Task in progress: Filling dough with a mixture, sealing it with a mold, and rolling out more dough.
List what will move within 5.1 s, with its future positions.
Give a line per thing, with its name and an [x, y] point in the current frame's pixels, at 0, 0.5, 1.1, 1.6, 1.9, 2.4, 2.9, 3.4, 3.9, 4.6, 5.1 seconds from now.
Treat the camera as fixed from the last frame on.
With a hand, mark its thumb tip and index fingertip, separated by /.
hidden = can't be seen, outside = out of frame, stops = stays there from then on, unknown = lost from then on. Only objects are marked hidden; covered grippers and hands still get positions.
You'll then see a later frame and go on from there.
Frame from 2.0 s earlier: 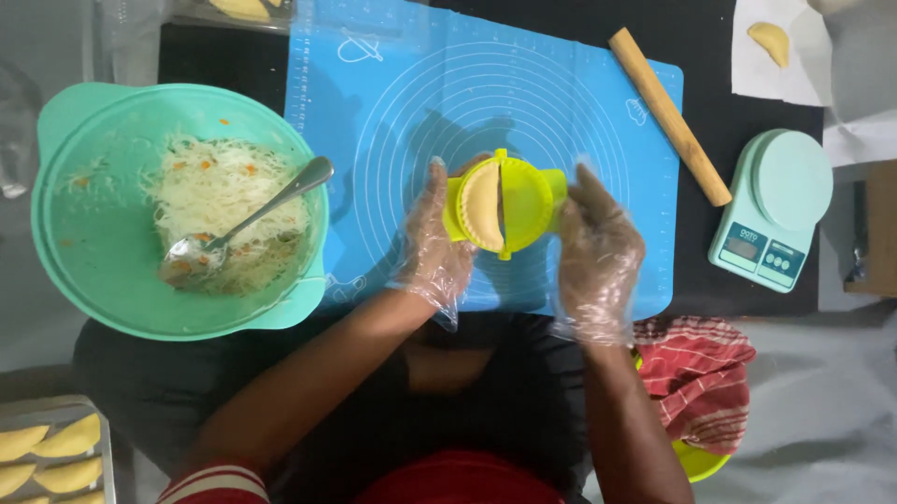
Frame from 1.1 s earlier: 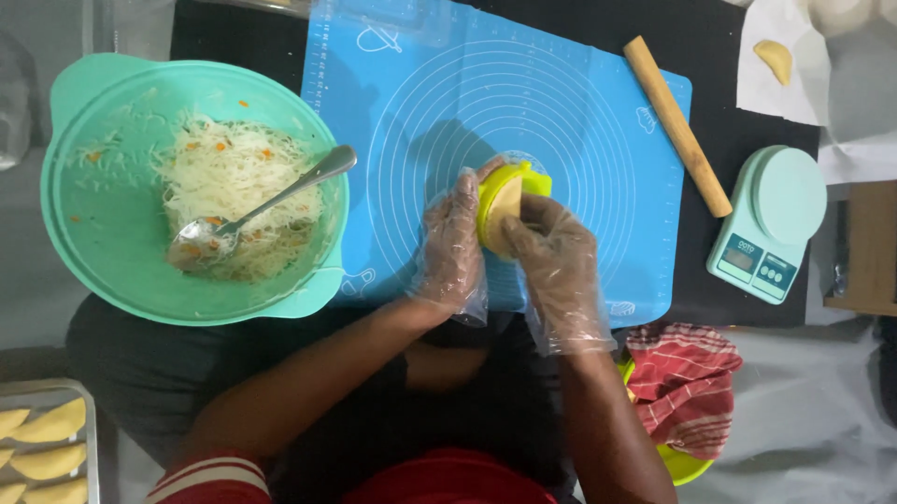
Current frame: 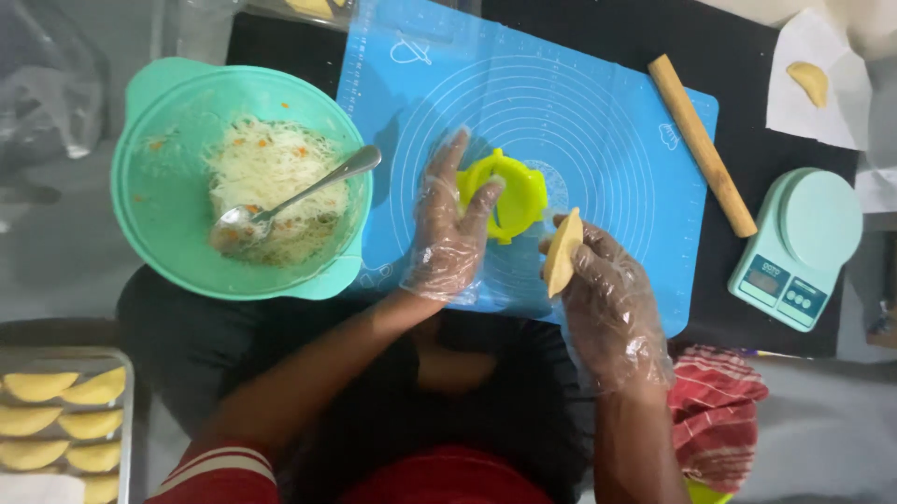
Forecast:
lime green dumpling mold: [503, 197] [718, 496] [718, 496] [718, 496] [718, 496] [718, 496] [718, 496] [718, 496] [537, 195] [516, 188] [353, 150]
half-moon dumpling: [563, 252] [579, 338] [359, 325] [254, 239] [257, 243] [252, 250] [252, 250] [252, 250] hidden hidden hidden
left hand: [495, 182]/[465, 130] [364, 332]/[365, 301] [162, 266]/[138, 248] [207, 336]/[184, 314] [241, 350]/[221, 326] [209, 328]/[185, 307] [203, 303]/[201, 289] outside/[180, 484] [510, 230]/[507, 166] [558, 254]/[556, 198] [718, 393]/[730, 391]
right hand: [570, 251]/[561, 220] [585, 335]/[579, 290] [366, 322]/[380, 282] [264, 248]/[256, 216] [271, 248]/[261, 227] [281, 226]/[293, 217] [504, 370]/[489, 347] [452, 397]/[446, 371] [545, 187]/[577, 162] [589, 284]/[597, 236] [653, 432]/[670, 426]

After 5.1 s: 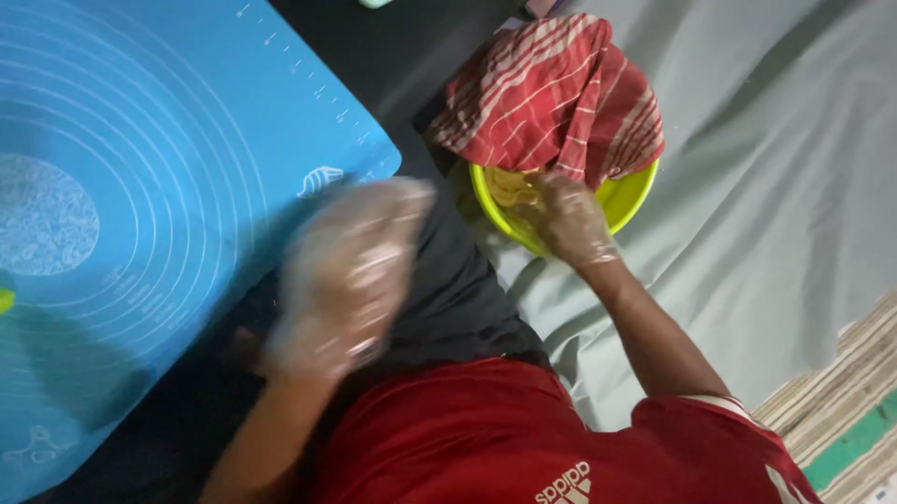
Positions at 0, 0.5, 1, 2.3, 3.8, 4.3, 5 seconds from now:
left hand: [399, 219]/[415, 197] [514, 166]/[514, 167] [517, 150]/[519, 159] [519, 142]/[523, 149] [493, 219]/[492, 198] outside outside
right hand: [520, 204]/[534, 178] [521, 198]/[527, 196] [536, 190]/[537, 173] [545, 202]/[582, 194] outside outside outside

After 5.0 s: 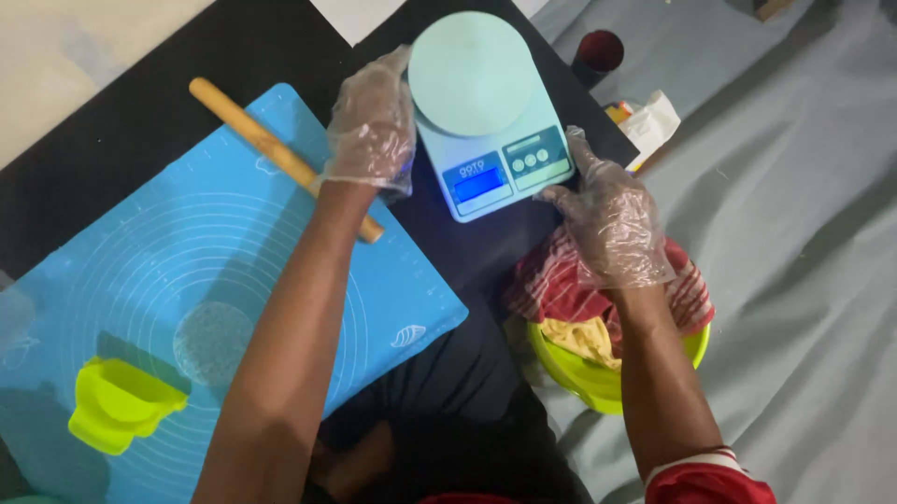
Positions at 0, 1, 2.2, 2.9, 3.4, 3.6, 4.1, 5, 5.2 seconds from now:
wooden rolling pin: [285, 160] [233, 171] [253, 201] stops
mint green kitchen scale: [486, 116] [459, 149] stops
small lump of dough: hidden [535, 102] [444, 111] stops
left hand: [398, 80]/[404, 48] [325, 212]/[324, 171] [325, 219]/[344, 182] [328, 214]/[346, 180] [552, 323]/[566, 315] [582, 326]/[583, 336] [593, 307]/[591, 314] [604, 326]/[595, 343] [598, 331]/[594, 347]
right hand: [538, 186]/[574, 122] [489, 119]/[486, 91] [602, 341]/[605, 318] [572, 353]/[587, 352] [579, 339]/[597, 327] [588, 346]/[593, 329] [612, 350]/[617, 355] [617, 356]/[627, 364] [624, 357]/[631, 368]

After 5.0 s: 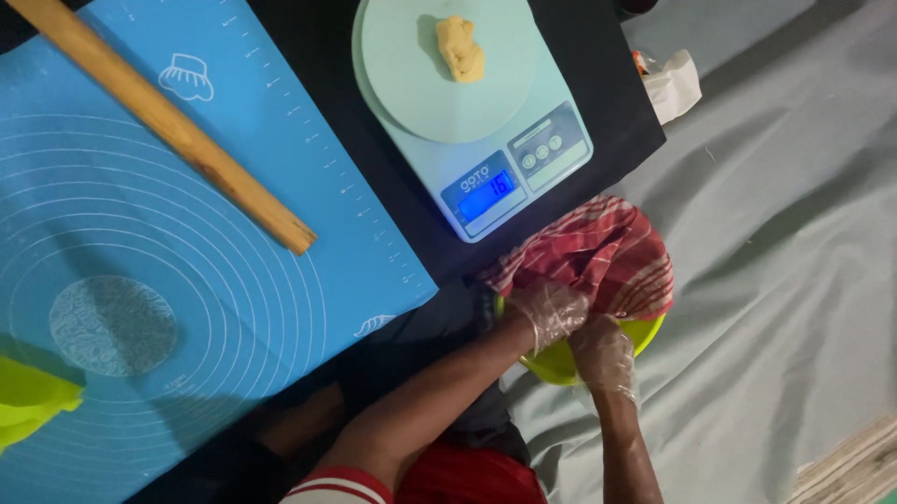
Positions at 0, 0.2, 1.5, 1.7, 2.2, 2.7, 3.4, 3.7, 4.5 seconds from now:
left hand: [573, 303]/[560, 317] [565, 306]/[557, 319] [511, 320]/[506, 321] [495, 325]/[521, 309] [496, 322]/[523, 308] [528, 304]/[524, 293] [553, 312]/[549, 320] [555, 314]/[554, 313] [496, 361]/[521, 375]
right hand: [576, 329]/[583, 335] [581, 328]/[585, 338] [650, 81]/[640, 81] [723, 192]/[706, 186] [678, 248]/[676, 240] [599, 284]/[605, 275] [564, 323]/[566, 327] [570, 326]/[571, 334] [539, 128]/[526, 102]

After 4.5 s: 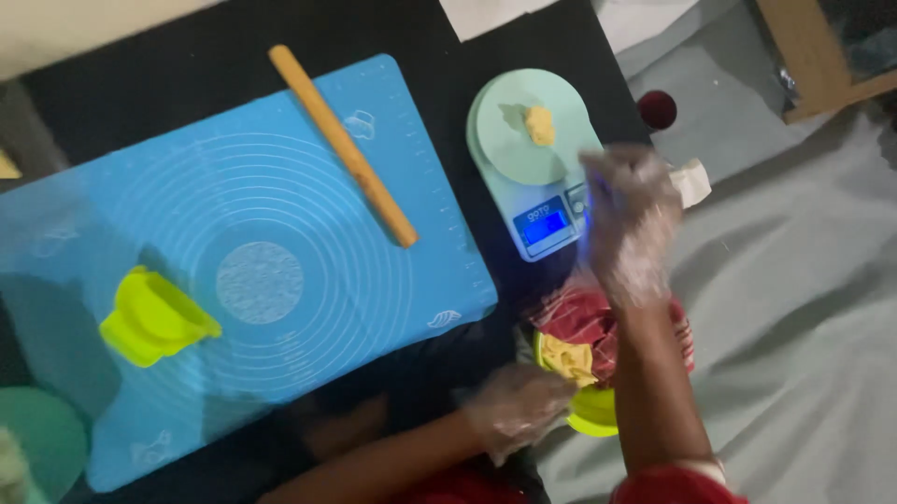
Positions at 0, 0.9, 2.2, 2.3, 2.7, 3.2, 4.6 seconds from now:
small lump of dough: [540, 125] [479, 178] hidden hidden hidden hidden [216, 172]
left hand: [536, 383]/[557, 398] [262, 342]/[243, 316] [246, 179]/[247, 163] [219, 156]/[220, 137] [171, 184]/[182, 151] [200, 176]/[206, 154] [215, 183]/[183, 154]
right hand: [597, 170]/[590, 154] [483, 184]/[481, 185] [280, 215]/[282, 228] [225, 204]/[238, 204] [194, 182]/[195, 189] [213, 181]/[209, 169] [210, 181]/[175, 171]

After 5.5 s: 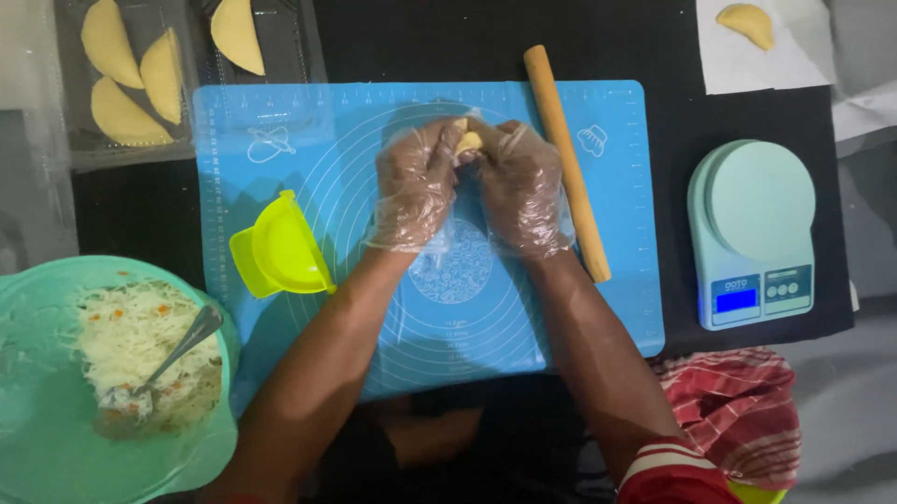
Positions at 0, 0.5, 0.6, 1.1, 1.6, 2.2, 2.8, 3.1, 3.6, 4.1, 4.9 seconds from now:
wooden rolling pin: [568, 162] [568, 162] [568, 162] [568, 162] [568, 162] [568, 162] [568, 162] [568, 162] [568, 162] [568, 162] [610, 163]
small lump of dough: [468, 141] [462, 134] [453, 133] [467, 137] [472, 141] [477, 130] [462, 149] [473, 145] [470, 143] [481, 129] [445, 132]
left hand: [457, 119]/[464, 122] [458, 122]/[460, 126] [456, 117]/[457, 125] [491, 142]/[456, 137] [460, 128]/[458, 124] [479, 139]/[469, 147] [507, 141]/[494, 124] [454, 133]/[464, 138] [478, 139]/[474, 153] [472, 123]/[478, 141] [461, 120]/[452, 116]
right hand: [459, 149]/[461, 130] [468, 150]/[467, 85] [461, 155]/[456, 89] [474, 147]/[474, 155] [454, 159]/[467, 116] [462, 135]/[465, 112] [484, 131]/[486, 149] [456, 139]/[460, 122] [473, 133]/[476, 132] [495, 131]/[487, 96] [518, 134]/[534, 97]

